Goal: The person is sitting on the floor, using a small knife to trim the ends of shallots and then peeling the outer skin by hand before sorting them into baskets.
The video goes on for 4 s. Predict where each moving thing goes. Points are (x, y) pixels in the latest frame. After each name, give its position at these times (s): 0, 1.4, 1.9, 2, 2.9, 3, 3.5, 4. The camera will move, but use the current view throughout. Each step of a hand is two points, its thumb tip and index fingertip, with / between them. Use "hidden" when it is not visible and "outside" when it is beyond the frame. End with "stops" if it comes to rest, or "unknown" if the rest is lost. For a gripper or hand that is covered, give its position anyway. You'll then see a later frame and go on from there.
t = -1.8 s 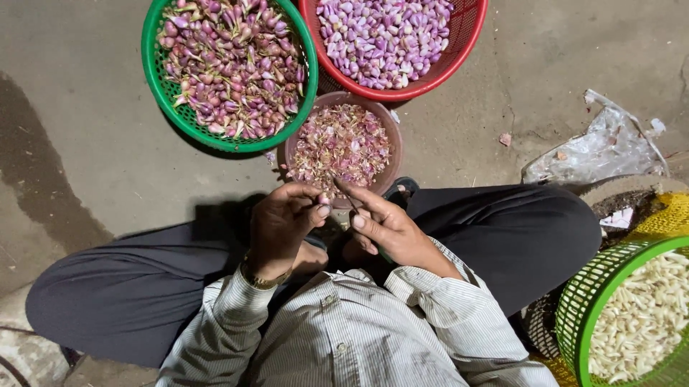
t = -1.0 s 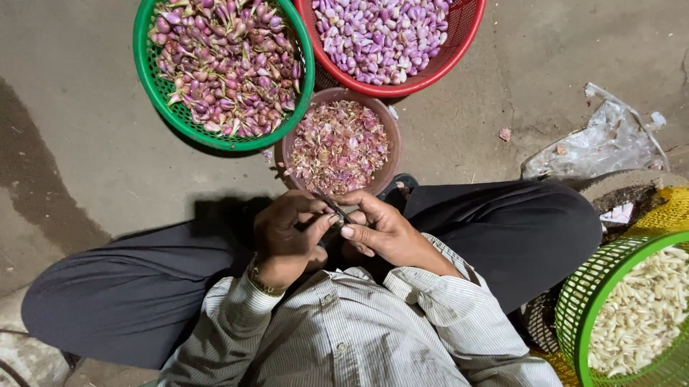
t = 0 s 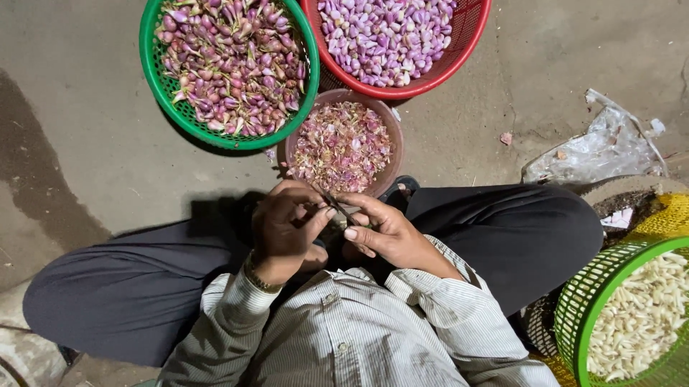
small green-handled knife: (351, 220) (357, 218) (353, 222) (353, 221) (347, 224) (347, 224) (359, 214) (360, 209)
left hand: (333, 210)/(321, 204) (320, 200)/(320, 189) (323, 207)/(317, 195) (326, 207)/(320, 197) (321, 208)/(321, 199) (321, 207)/(318, 200) (316, 202)/(323, 184) (315, 193)/(314, 186)
right hand: (351, 231)/(337, 194) (357, 228)/(342, 188) (356, 231)/(341, 197) (356, 231)/(341, 197) (352, 240)/(335, 201) (352, 238)/(335, 203) (358, 222)/(347, 189) (358, 216)/(352, 184)

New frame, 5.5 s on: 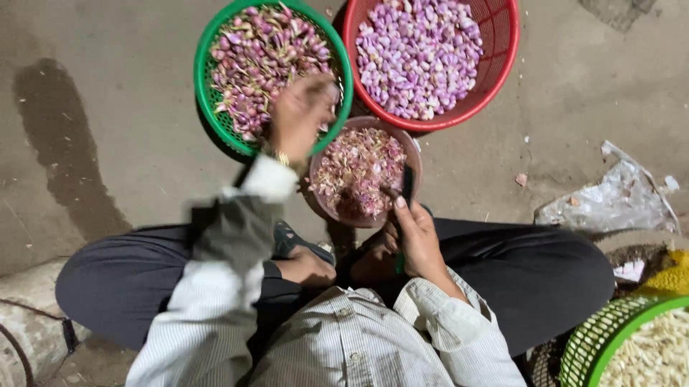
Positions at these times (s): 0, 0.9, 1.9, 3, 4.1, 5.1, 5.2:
small green-handled knife: (406, 210) (373, 215) (372, 239) (369, 235) (381, 227) (368, 235) (368, 234)
small purple shallot: hidden (315, 136) (338, 218) (344, 209) (342, 212) (347, 214) (349, 214)
left hand: (336, 97)/(332, 77) (319, 143)/(320, 127) (348, 229)/(338, 218) (340, 211)/(332, 201) (338, 214)/(336, 208) (346, 217)/(339, 210) (348, 219)/(341, 210)
right hand: (401, 198)/(388, 205) (375, 219)/(367, 188) (371, 249)/(359, 210) (372, 249)/(362, 209) (379, 233)/(373, 209) (371, 250)/(361, 211) (372, 245)/(361, 211)

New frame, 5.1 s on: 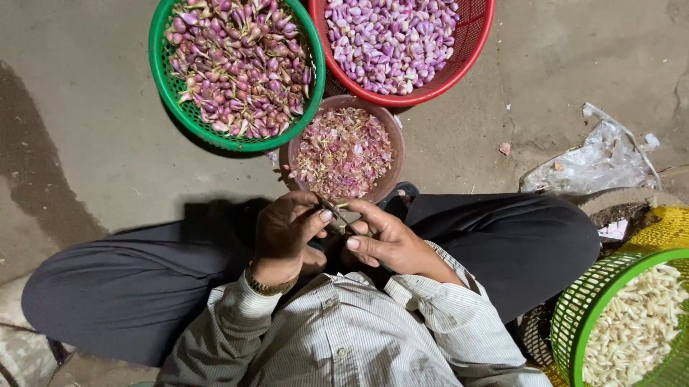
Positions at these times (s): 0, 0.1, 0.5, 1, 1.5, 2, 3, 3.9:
small green-handled knife: (349, 226) (349, 225) (352, 227) (358, 221) (358, 220) (361, 209) hidden (363, 194)
small purple shallot: (326, 205) (328, 205) (327, 203) (325, 204) (326, 201) (330, 203) (340, 162) hidden
left hand: (325, 209)/(318, 202) (327, 210)/(319, 201) (323, 209)/(317, 198) (321, 209)/(320, 196) (327, 208)/(323, 194) (332, 208)/(323, 199) (397, 189)/(387, 192) (254, 97)/(255, 95)
right hand: (353, 240)/(339, 202) (353, 235)/(339, 201) (355, 243)/(341, 197) (359, 231)/(349, 193) (358, 231)/(347, 193) (360, 213)/(354, 176) (364, 196)/(365, 211) (356, 204)/(363, 163)

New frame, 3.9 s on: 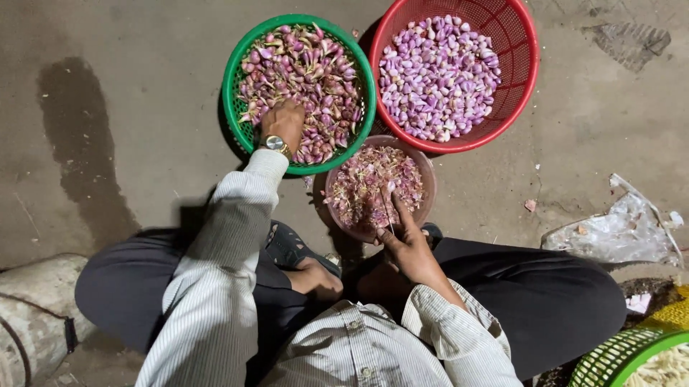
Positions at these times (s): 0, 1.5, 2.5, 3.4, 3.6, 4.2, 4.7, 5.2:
small green-handled knife: (391, 223) (377, 243) (382, 246) stops
left hand: (298, 117)/(299, 115) (365, 235)/(361, 227) (368, 235)/(354, 223) (354, 224)/(349, 215) (356, 226)/(351, 217) (354, 229)/(344, 216) (353, 229)/(349, 210) (358, 233)/(351, 216)
right hand: (383, 230)/(394, 193) (380, 254)/(369, 221) (382, 255)/(376, 222) (381, 253)/(371, 218) (381, 259)/(377, 216) (378, 262)/(369, 220) (382, 261)/(373, 216) (382, 257)/(370, 218)

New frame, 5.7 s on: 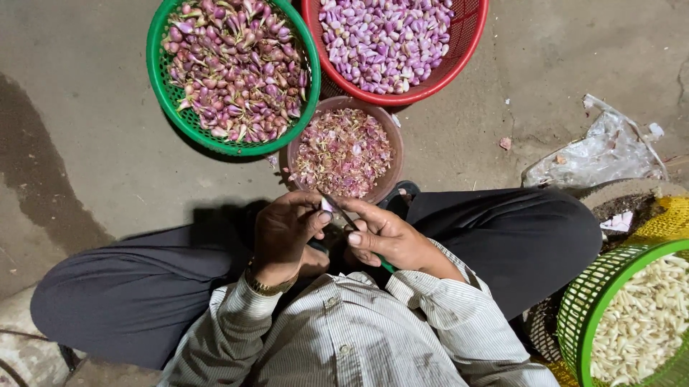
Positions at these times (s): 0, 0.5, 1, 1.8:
small green-handled knife: (354, 227) (356, 226) (356, 223) (377, 204)
left hand: (327, 215)/(319, 201) (331, 217)/(321, 201) (325, 216)/(322, 206) (341, 135)/(322, 84)
right hand: (355, 236)/(338, 200) (356, 237)/(340, 200) (357, 232)/(343, 199) (366, 201)/(362, 215)

